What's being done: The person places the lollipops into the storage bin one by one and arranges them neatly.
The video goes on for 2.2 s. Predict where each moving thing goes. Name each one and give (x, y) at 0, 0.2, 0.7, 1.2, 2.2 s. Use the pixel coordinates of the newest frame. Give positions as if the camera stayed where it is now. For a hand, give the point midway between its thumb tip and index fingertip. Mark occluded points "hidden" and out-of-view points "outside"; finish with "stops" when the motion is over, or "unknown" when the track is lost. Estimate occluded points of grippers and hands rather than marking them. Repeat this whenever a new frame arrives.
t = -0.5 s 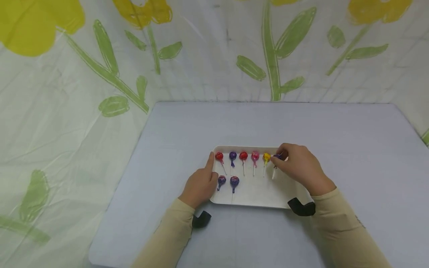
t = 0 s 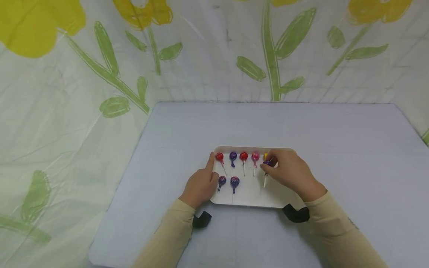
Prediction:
purple lollipop: (268, 165) (264, 169) (256, 173) (251, 179) (248, 183)
right hand: (262, 168) (257, 171) (250, 176) (246, 181) (243, 184)

